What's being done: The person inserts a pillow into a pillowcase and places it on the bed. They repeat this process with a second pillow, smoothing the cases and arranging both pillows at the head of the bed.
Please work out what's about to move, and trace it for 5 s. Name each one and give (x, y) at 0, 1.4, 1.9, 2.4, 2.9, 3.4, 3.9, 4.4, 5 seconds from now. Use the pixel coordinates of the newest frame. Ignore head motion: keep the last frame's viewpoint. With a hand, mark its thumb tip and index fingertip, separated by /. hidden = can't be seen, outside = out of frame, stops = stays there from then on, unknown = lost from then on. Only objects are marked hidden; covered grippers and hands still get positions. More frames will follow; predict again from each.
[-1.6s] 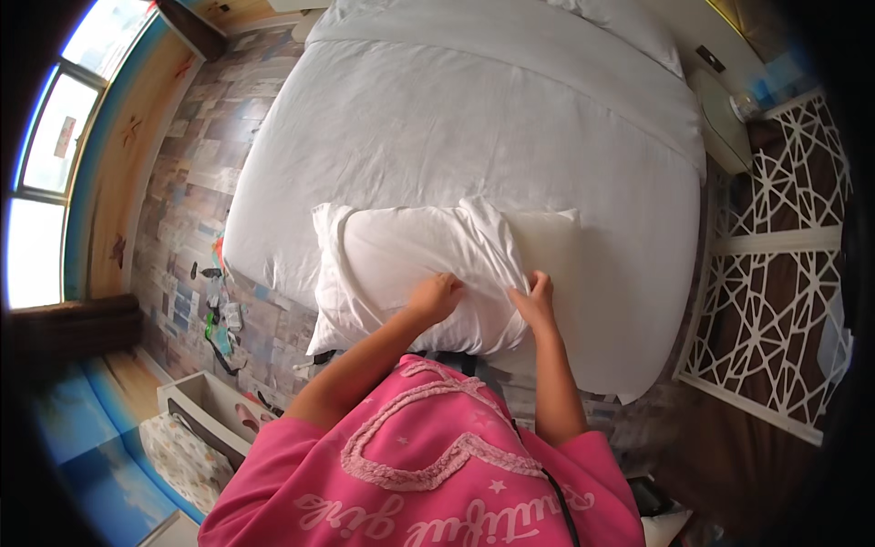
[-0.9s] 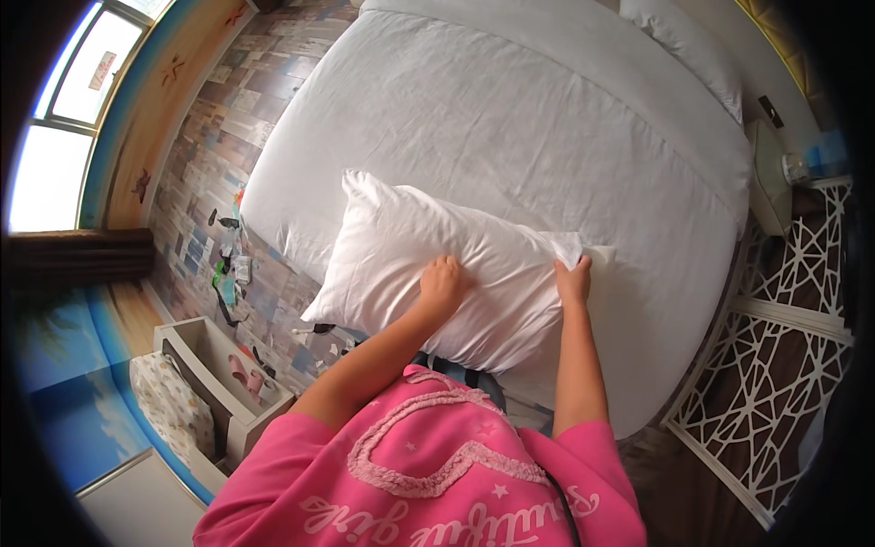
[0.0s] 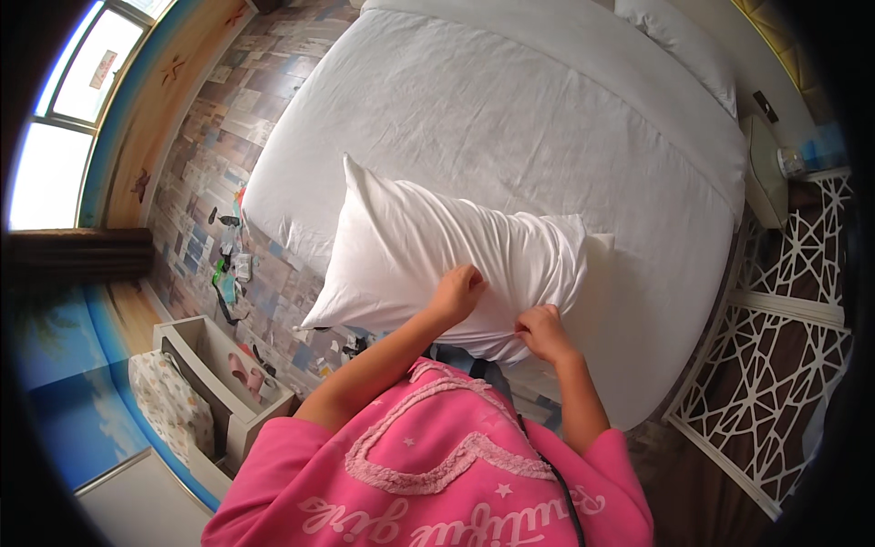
white pillow: (591, 287) (467, 262) (481, 277) (441, 273) (466, 299) (482, 290) (464, 290) stops
white pillowcase: (444, 267) (429, 265) (444, 275) (415, 268) (440, 295) (459, 288) (448, 287) stops
left hand: (483, 285)/(476, 282) (376, 232)/(364, 227) (382, 194)/(388, 211) (357, 211)/(388, 218) (403, 255)/(407, 227) (389, 240)/(397, 243) (370, 247)/(381, 251) (360, 246)/(370, 253) (360, 245)/(371, 249)
right hand: (518, 333)/(521, 330) (411, 216)/(419, 204) (417, 218)/(433, 219) (408, 195)/(409, 195) (456, 231)/(459, 234) (490, 260)/(502, 236) (462, 233)/(467, 227) (478, 238)/(477, 227) (480, 235)/(482, 233)

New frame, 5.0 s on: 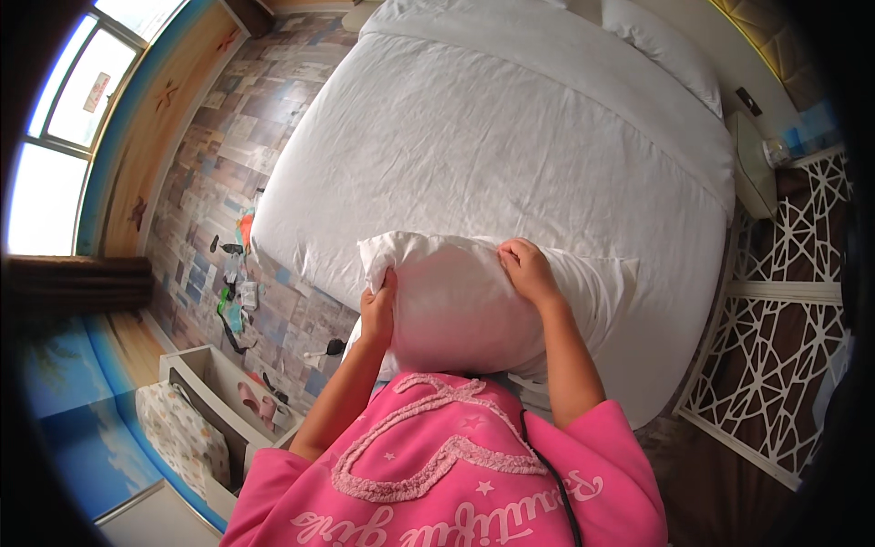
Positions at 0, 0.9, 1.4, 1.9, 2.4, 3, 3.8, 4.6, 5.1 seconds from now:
white pillow: (492, 308) (493, 304) (493, 307) (508, 277) (510, 283) (516, 277) (540, 286) (550, 295) (529, 297)
white pillowcase: (479, 306) (473, 301) (477, 306) (476, 270) (476, 276) (472, 260) (489, 266) stops
left hand: (390, 272)/(401, 275) (371, 253)/(378, 257) (367, 262)/(378, 262) (458, 305)/(451, 270) (455, 337)/(445, 330) (430, 271)/(442, 281) (431, 241)/(446, 258) (415, 199)/(423, 214) (486, 309)/(482, 304)
right hand: (501, 255)/(502, 253) (535, 271)/(546, 259) (567, 255)/(576, 262) (482, 296)/(492, 269) (553, 320)/(582, 323) (525, 323)/(525, 318) (598, 295)/(588, 296) (574, 322)/(565, 346) (563, 323)/(556, 327)

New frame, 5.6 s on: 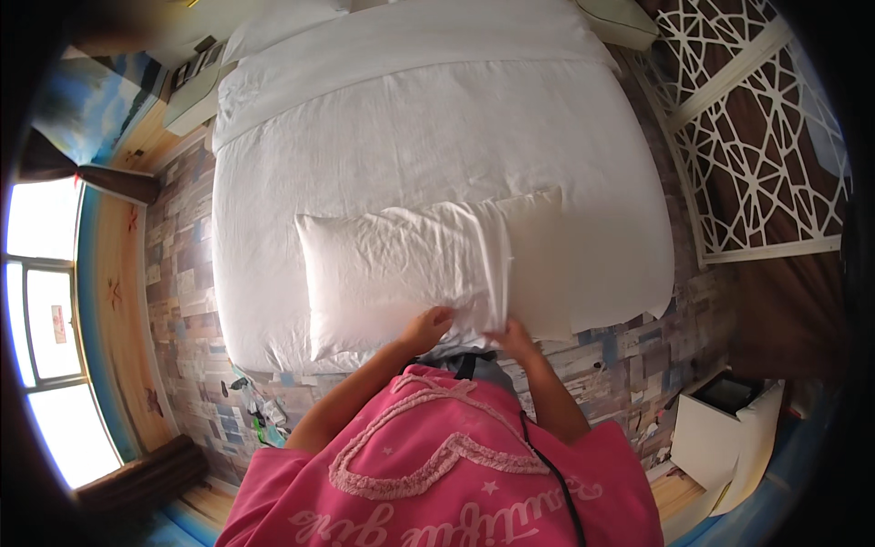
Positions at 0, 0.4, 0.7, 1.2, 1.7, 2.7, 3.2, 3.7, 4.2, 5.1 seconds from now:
white pillow: (458, 273) (460, 274) (453, 276) (496, 267) (516, 259) (517, 271) (512, 256) (566, 123) (585, 217) (606, 255)
white pillowcase: (406, 276) (414, 283) (412, 279) (417, 271) (427, 259) (457, 285) (444, 285) (481, 234) (449, 250) (474, 285)
left hand: (451, 321)/(449, 313) (467, 320)/(463, 312) (477, 299)/(481, 295) (501, 228)/(487, 223) (512, 208)/(507, 217) (506, 213)/(486, 201) (486, 194)/(465, 199) (452, 110)/(467, 142) (521, 245)/(509, 234) (471, 186)/(497, 198)
right hand: (493, 321)/(501, 324) (519, 322)/(525, 317) (516, 271)/(517, 273) (524, 275)/(524, 278) (518, 282)/(526, 286) (515, 346)/(521, 345) (532, 316)/(531, 308) (662, 177)/(654, 161) (540, 245)/(625, 173) (533, 282)/(533, 256)

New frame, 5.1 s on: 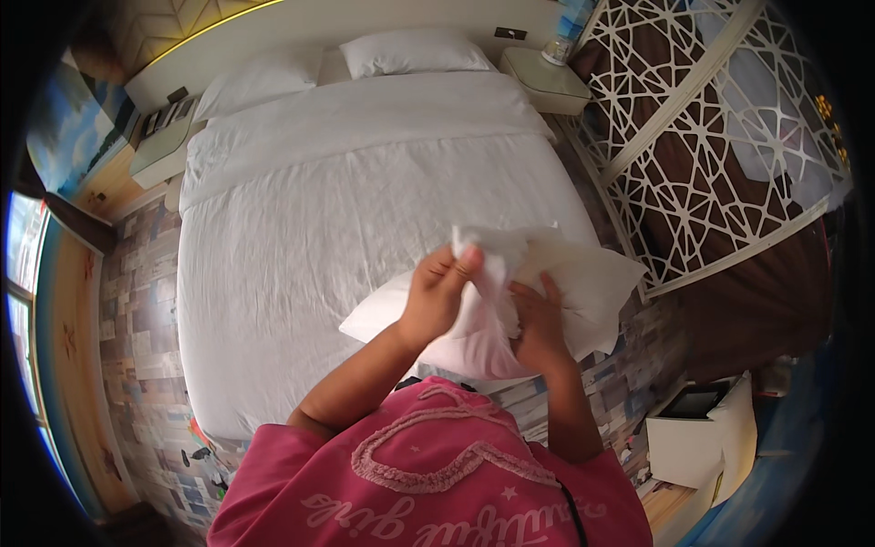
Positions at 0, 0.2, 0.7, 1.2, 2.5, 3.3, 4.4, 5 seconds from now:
white pillow: (561, 291) (556, 285) (549, 260) (543, 269) (529, 280) (526, 284) (531, 260) (505, 277)
white pillowcase: (465, 325) (463, 306) (446, 269) (439, 315) (425, 324) (418, 312) (412, 257) (430, 332)
left hand: (460, 250)/(478, 258) (431, 234)/(455, 237) (388, 200)/(407, 222) (463, 253)/(460, 245) (424, 267)/(423, 265) (429, 261)/(422, 266) (495, 265)/(484, 265) (409, 248)/(397, 260)
right hand: (502, 326)/(501, 305) (498, 308)/(494, 276) (470, 282)/(478, 240) (459, 301)/(453, 271) (445, 317)/(442, 296) (444, 322)/(443, 298) (428, 268)/(439, 267) (584, 265)/(585, 254)

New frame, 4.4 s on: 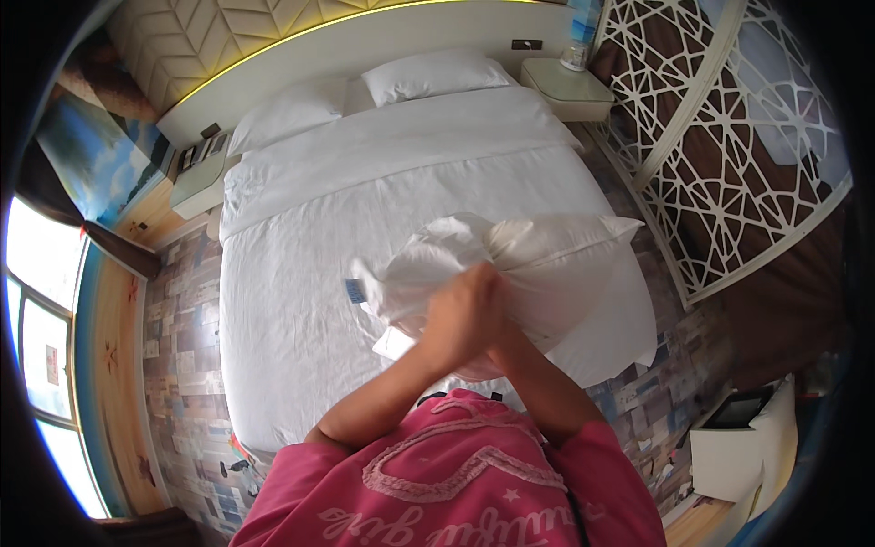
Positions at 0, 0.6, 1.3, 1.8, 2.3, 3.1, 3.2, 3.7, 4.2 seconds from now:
white pillow: (540, 276) (515, 294) (499, 279) (453, 306) (434, 301) (488, 262) (484, 261) (505, 253) (517, 225)
white pillowcase: (417, 280) (441, 350) (432, 367) (420, 358) (422, 276) (479, 257) (480, 255) (503, 246) (516, 218)
left hand: (497, 283)/(488, 284) (418, 272)/(408, 283) (430, 223)/(420, 237) (428, 261)/(416, 253) (463, 305)/(458, 298) (434, 301)/(432, 293) (442, 299)/(440, 290) (478, 298)/(476, 281) (497, 290)/(504, 274)
right hand: (443, 290)/(454, 288) (598, 276)/(602, 264) (578, 213)/(592, 201) (457, 333)/(459, 314) (456, 295)/(463, 263) (553, 240)/(554, 227) (558, 253)/(560, 237) (476, 325)/(475, 309) (456, 236)/(461, 210)

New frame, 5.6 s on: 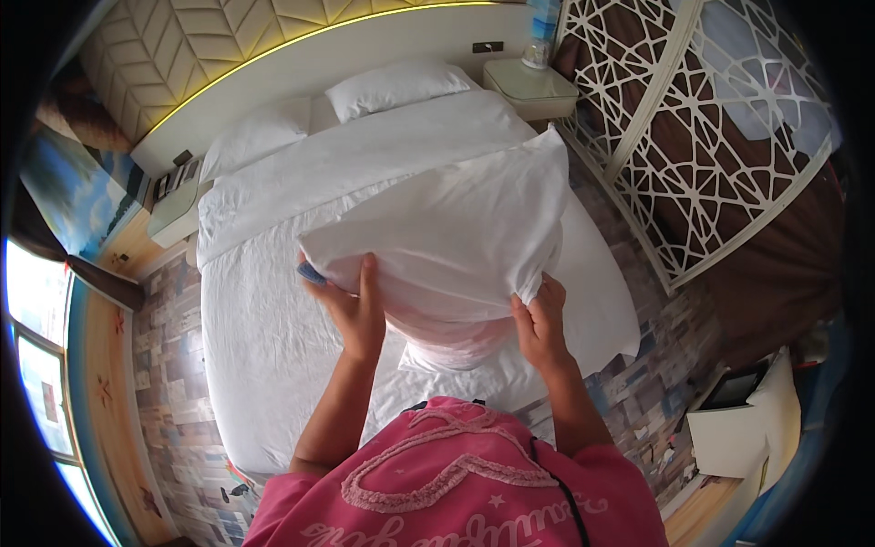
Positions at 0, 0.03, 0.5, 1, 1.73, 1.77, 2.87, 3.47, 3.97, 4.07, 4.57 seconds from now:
white pillow: (451, 246) (450, 248) (454, 252) (411, 250) (404, 271) (406, 269) (421, 269) (367, 319) (429, 334) (439, 350) (439, 350)
white pillowcase: (451, 246) (450, 248) (454, 252) (411, 250) (404, 271) (406, 269) (421, 269) (367, 319) (429, 334) (439, 350) (439, 350)
left hand: (361, 262)/(326, 250) (360, 269)/(306, 259) (482, 329)/(484, 316) (476, 334)/(471, 309) (461, 330)/(452, 334) (463, 329)/(454, 334) (366, 333)/(353, 347) (304, 371)/(330, 333) (330, 372)/(350, 372) (349, 385)/(348, 396) (425, 363)/(400, 348)
right hand: (516, 298)/(515, 277) (514, 298)/(513, 277) (509, 327)/(522, 321) (508, 296)/(512, 291) (514, 274)/(511, 271) (518, 278)/(515, 275) (506, 224)/(511, 195) (399, 293)/(402, 291) (404, 407)/(405, 400) (418, 425)/(418, 419) (447, 345)/(444, 318)

